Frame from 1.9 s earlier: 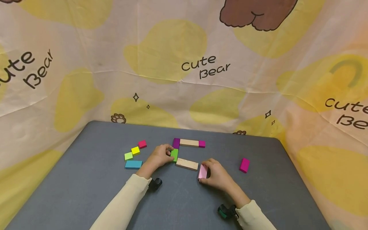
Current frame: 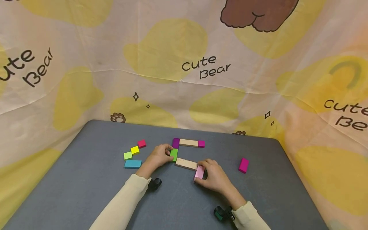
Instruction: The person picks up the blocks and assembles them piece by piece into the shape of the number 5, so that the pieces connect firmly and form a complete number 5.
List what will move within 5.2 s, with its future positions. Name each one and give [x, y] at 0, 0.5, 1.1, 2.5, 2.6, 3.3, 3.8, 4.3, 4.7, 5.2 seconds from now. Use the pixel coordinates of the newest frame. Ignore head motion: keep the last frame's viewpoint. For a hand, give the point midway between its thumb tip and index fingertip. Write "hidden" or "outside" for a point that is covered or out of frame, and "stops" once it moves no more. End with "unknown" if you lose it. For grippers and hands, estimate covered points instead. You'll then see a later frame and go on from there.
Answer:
magenta rectangular block: [244, 165] [244, 165] hidden [243, 166] [242, 166] [231, 168] [222, 172] [214, 175] [204, 180] [194, 189]
right hand: [194, 172] [202, 167] [225, 163] [238, 165] [238, 165] [227, 167] [218, 172] [210, 176] [200, 181] [190, 190]

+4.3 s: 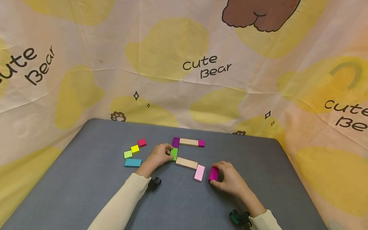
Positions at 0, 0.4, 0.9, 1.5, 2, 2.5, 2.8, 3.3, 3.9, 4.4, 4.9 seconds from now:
magenta rectangular block: [214, 174] [204, 179] [194, 188] stops
left hand: [171, 153] [171, 153] [171, 153] [171, 153] [171, 153] [171, 153] [172, 153] [168, 152] [146, 161] [136, 164] [135, 164]
right hand: [209, 175] [200, 180] [190, 188] [186, 192] [187, 191] [187, 190] [187, 190] [191, 187] stops

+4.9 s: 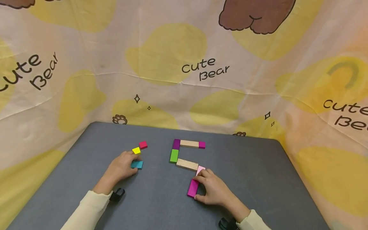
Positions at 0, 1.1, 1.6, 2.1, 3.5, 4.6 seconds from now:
blue rectangular block: [136, 165] [152, 178] [163, 186] [173, 191] [179, 192] [179, 192]
left hand: [136, 166] [153, 180] [165, 189] [175, 193] [182, 195] [178, 186]

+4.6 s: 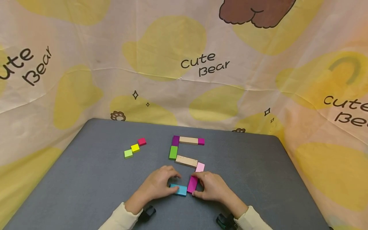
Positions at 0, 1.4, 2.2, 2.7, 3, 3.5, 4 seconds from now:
left hand: [177, 184] [139, 165] [124, 158] [123, 155] [124, 155] [124, 155] [124, 159]

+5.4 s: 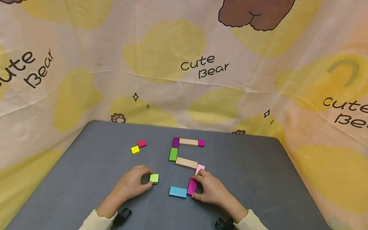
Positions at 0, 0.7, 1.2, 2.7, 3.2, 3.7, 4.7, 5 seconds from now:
light green cube: [154, 178] [162, 182] [165, 185] stops
left hand: [150, 179] [159, 183] [161, 186] [162, 178] [154, 164] [138, 154] [133, 151] [133, 151]

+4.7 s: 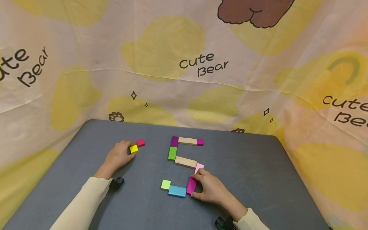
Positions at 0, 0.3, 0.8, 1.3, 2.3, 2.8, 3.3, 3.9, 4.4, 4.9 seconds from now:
yellow cube: [134, 149] [134, 149] [136, 154] [142, 158] [159, 172] [161, 174] stops
left hand: [132, 150] [132, 150] [134, 155] [140, 159] [157, 173] [159, 175] [160, 177] [161, 177] [156, 170] [143, 150]

